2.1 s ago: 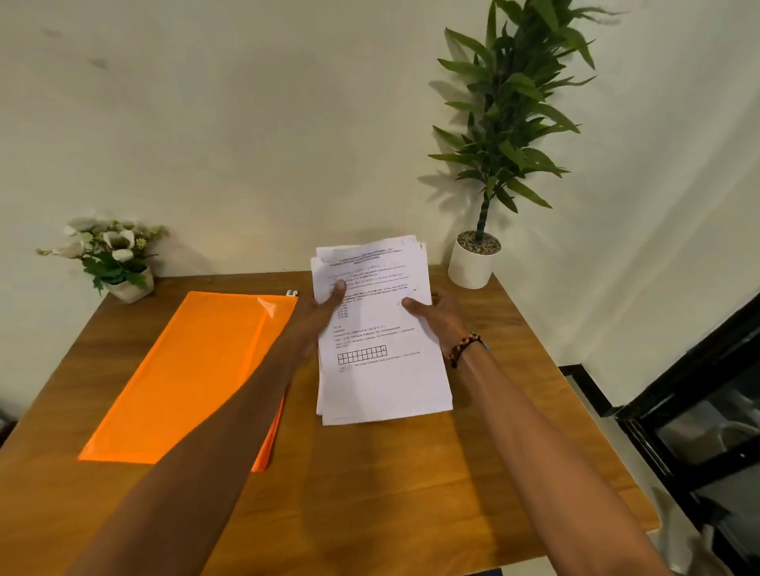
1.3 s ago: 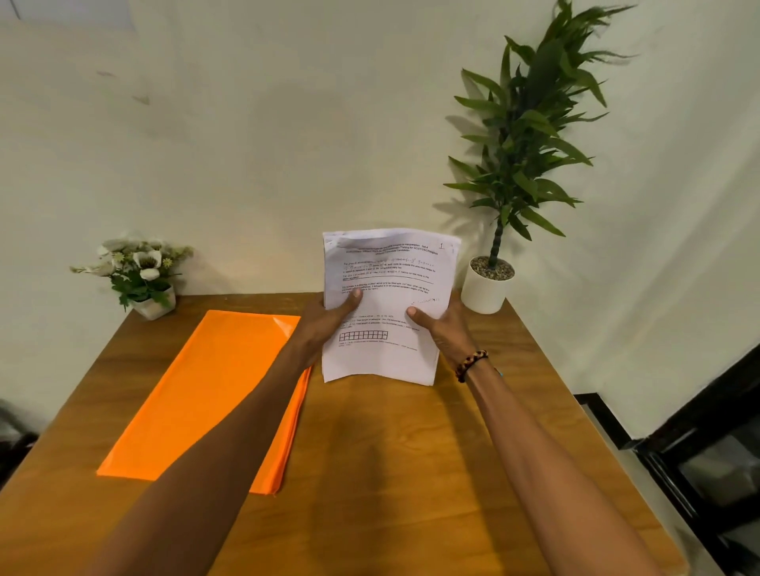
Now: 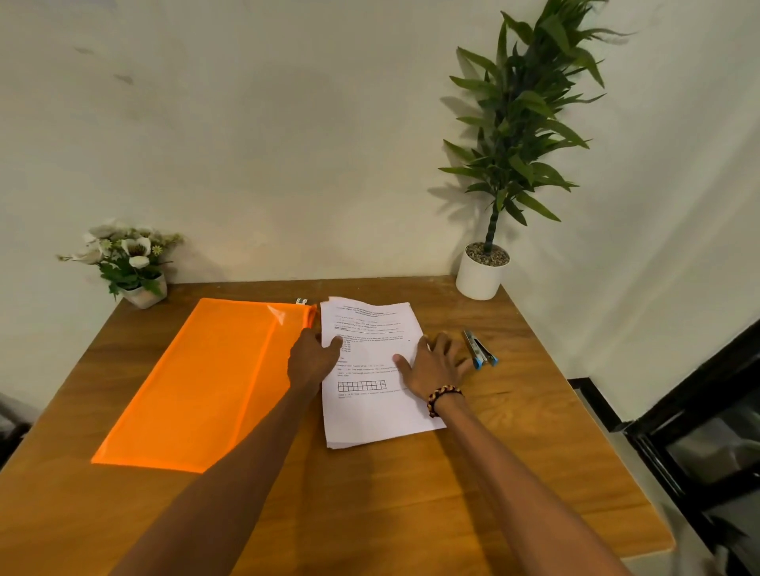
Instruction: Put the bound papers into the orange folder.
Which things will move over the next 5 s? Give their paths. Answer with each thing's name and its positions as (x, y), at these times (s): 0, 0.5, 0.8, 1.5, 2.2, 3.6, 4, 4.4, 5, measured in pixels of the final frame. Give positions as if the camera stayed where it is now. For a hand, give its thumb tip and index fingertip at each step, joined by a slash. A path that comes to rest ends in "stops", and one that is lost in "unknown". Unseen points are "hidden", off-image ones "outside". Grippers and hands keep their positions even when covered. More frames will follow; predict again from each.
bound papers with a printed grid: (374, 369) (392, 371) (393, 373) (399, 361) (399, 361) (399, 361) (398, 366) (418, 398) (367, 380)
left hand: (339, 335)/(326, 335) (362, 335)/(352, 325) (353, 332)/(348, 320) (298, 346)/(285, 330) (301, 355)/(303, 325) (373, 365)/(355, 331) (370, 358)/(347, 326) (365, 351)/(349, 332) (302, 317)/(307, 318)
right hand: (396, 355)/(426, 338) (411, 352)/(441, 337) (406, 356)/(422, 345) (323, 360)/(322, 350) (320, 334)/(322, 325) (372, 318)/(361, 290) (377, 316)/(361, 301) (373, 340)/(362, 335) (366, 309)/(391, 287)

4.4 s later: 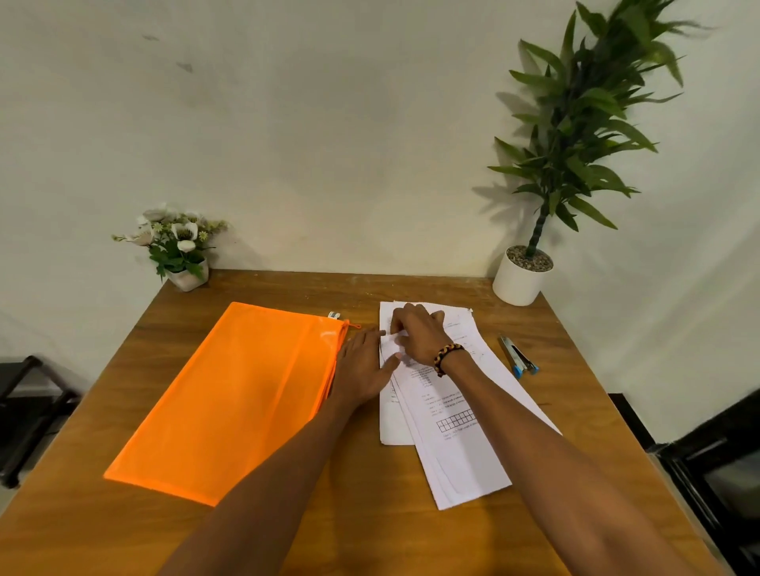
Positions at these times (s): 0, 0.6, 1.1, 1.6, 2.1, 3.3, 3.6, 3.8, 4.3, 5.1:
bound papers with a printed grid: (457, 404) (407, 381) (394, 372) (386, 370) (379, 371) (373, 366) (375, 360) (375, 351) (370, 376) (357, 406)
left hand: (399, 350)/(383, 329) (340, 311)/(344, 312) (332, 312)/(338, 306) (341, 319)/(342, 311) (331, 316)/(333, 309) (305, 300)/(312, 298) (314, 301)/(330, 303) (330, 326)/(338, 316) (381, 313)/(365, 282) (354, 341)/(367, 343)
right hand: (408, 339)/(397, 334) (404, 308)/(429, 286) (408, 331)/(420, 318) (405, 333)/(406, 317) (402, 351)/(396, 331) (401, 346)/(392, 327) (405, 348)/(395, 325) (406, 339)/(401, 316) (370, 312)/(398, 280) (382, 360)/(383, 352)

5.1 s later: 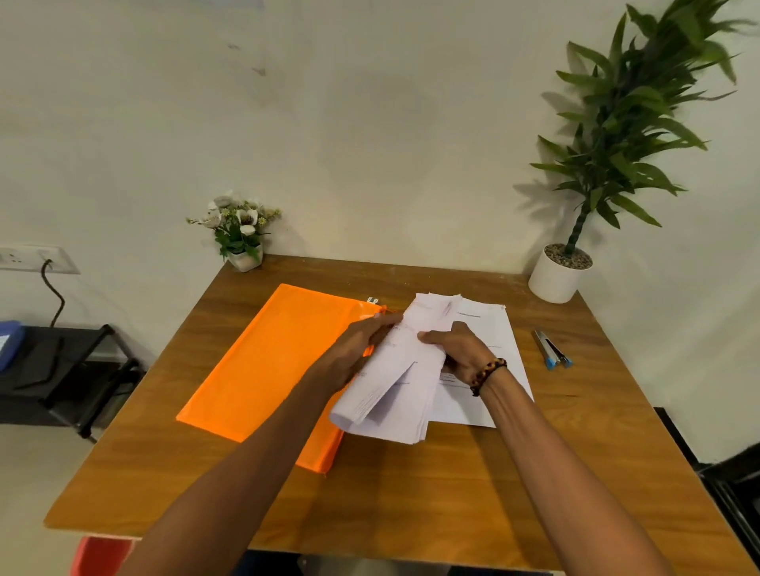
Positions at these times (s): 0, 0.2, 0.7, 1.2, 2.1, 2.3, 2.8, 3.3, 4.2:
orange zip folder: (290, 362) (290, 362) (288, 362) (290, 362) (293, 362) (292, 363) (293, 364) (310, 370) (306, 370)
bound papers with a printed grid: (400, 368) (423, 354) (433, 351) (438, 349) (450, 343) (450, 341) (450, 331) (434, 328) (390, 341)
left hand: (395, 318)/(407, 322) (365, 358)/(359, 336) (356, 351)/(350, 342) (365, 361)/(351, 347) (387, 328)/(376, 306) (379, 324)/(368, 316) (365, 322)/(378, 311) (354, 312)/(375, 297) (347, 298)/(366, 279)
right hand: (419, 340)/(420, 334) (443, 325)/(452, 319) (459, 325)/(470, 318) (464, 326)/(474, 318) (475, 326)/(486, 316) (471, 325)/(483, 317) (476, 317)/(486, 315) (450, 326)/(462, 322) (397, 326)/(411, 324)

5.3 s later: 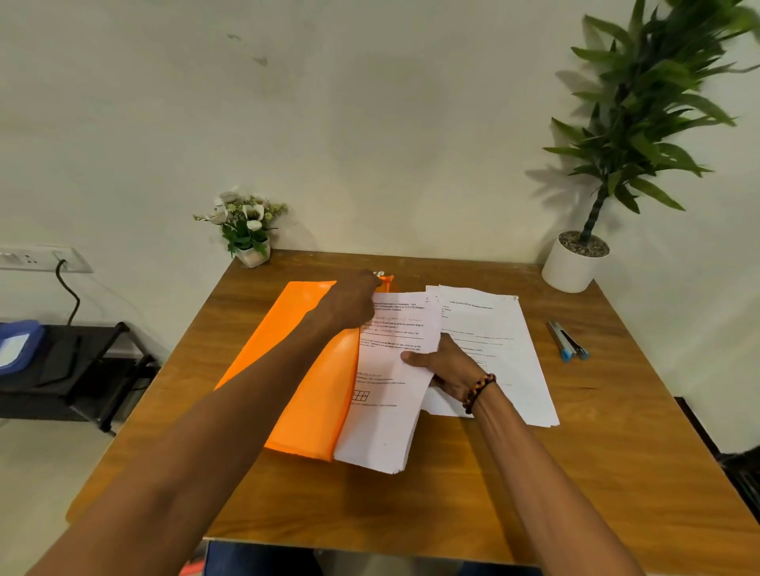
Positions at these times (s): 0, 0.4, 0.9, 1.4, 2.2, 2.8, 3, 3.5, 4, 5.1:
orange zip folder: (305, 366) (309, 362) (316, 372) (323, 370) (317, 356) (304, 351) stops
bound papers with a printed grid: (380, 374) (373, 371) (333, 380) (321, 370) (310, 357) (299, 346) stops
bound white printed forms: (484, 353) (484, 353) (484, 353) (484, 353) (484, 353) (484, 353) (484, 353) (486, 352) (470, 356) (409, 316)
left hand: (364, 302)/(375, 289) (387, 316)/(396, 298) (346, 304)/(337, 288) (279, 311)/(277, 305) (254, 334)/(267, 315) (347, 322)/(354, 313) (379, 325)/(386, 320) (441, 325)/(444, 326) (450, 330)/(447, 317) (391, 292)/(393, 283)
right hand: (400, 358)/(398, 335) (382, 345)/(387, 326) (378, 371)/(377, 360) (376, 355)/(369, 352) (375, 350)/(365, 352) (401, 322)/(390, 317) (421, 325)/(411, 322) (488, 346)/(525, 333) (486, 336)/(508, 342) (443, 313)/(441, 292)

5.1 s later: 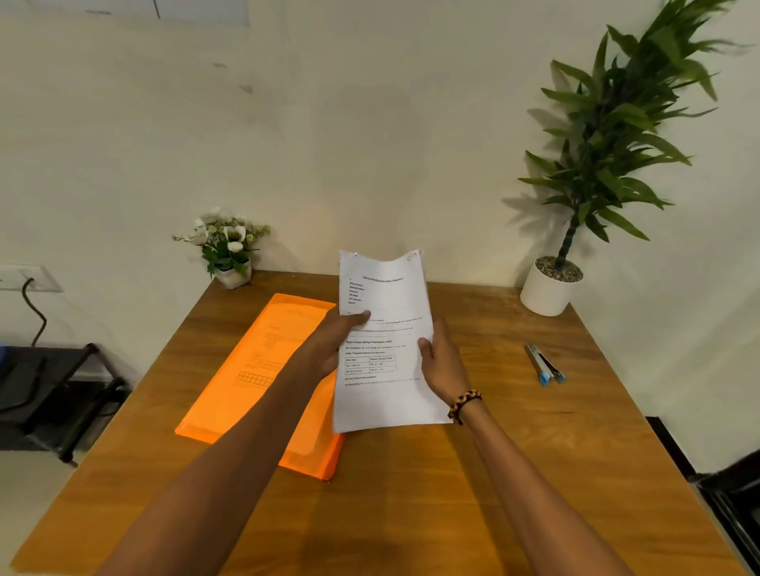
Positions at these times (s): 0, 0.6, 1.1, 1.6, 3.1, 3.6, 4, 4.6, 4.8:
orange zip folder: (275, 378) (275, 378) (275, 378) (282, 375) (304, 382) (293, 385) (302, 390) stops
bound white printed forms: (387, 342) (425, 335) (439, 352) (442, 372) (384, 375) (369, 384) (309, 391) stops
left hand: (372, 317)/(374, 307) (371, 371)/(352, 344) (365, 361)/(346, 331) (361, 347)/(351, 345) (344, 311)/(337, 319) (246, 343)/(234, 352) (240, 346)/(242, 357) (267, 359)/(246, 347) (291, 348)/(282, 326)
right hand: (423, 337)/(421, 317) (460, 351)/(457, 340) (475, 367)/(470, 360) (476, 381)/(470, 373) (402, 373)/(401, 362) (385, 371)/(384, 373) (361, 386)/(353, 381) (379, 373)/(372, 380) (384, 346)/(379, 363)

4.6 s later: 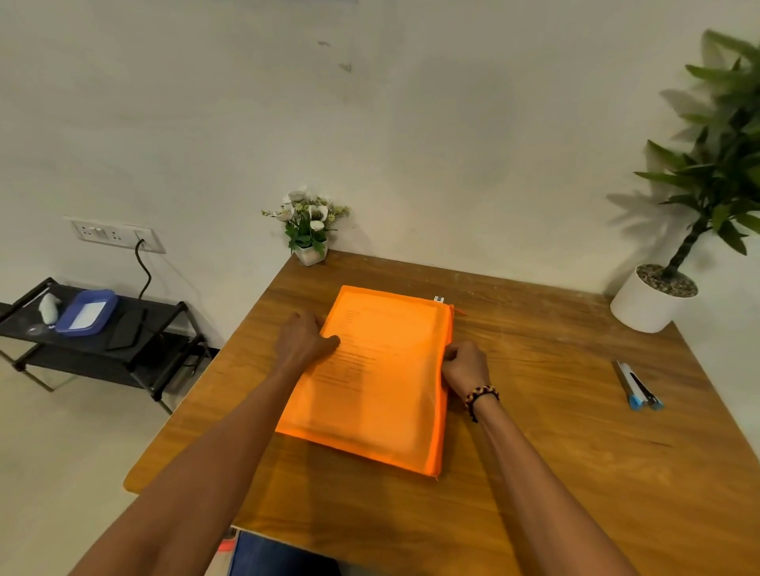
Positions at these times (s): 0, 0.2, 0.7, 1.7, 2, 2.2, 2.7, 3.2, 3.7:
orange zip folder: (373, 374) (374, 376) (376, 374) (373, 375) (375, 374) (375, 372) (375, 362) stops
left hand: (339, 338)/(320, 324) (363, 330)/(356, 308) (439, 333)/(447, 307) (438, 322)/(446, 308) (437, 326)/(444, 304) (439, 325)/(446, 302) (449, 369)/(458, 336) (453, 365)/(457, 336) (423, 354)/(416, 337)
right hand: (448, 368)/(441, 374) (456, 341)/(449, 357) (446, 339)/(456, 321) (460, 312)/(455, 314) (464, 345)/(454, 347) (453, 373)/(448, 375) (453, 384)/(450, 386) (459, 443)/(456, 440) (438, 414)/(437, 407)

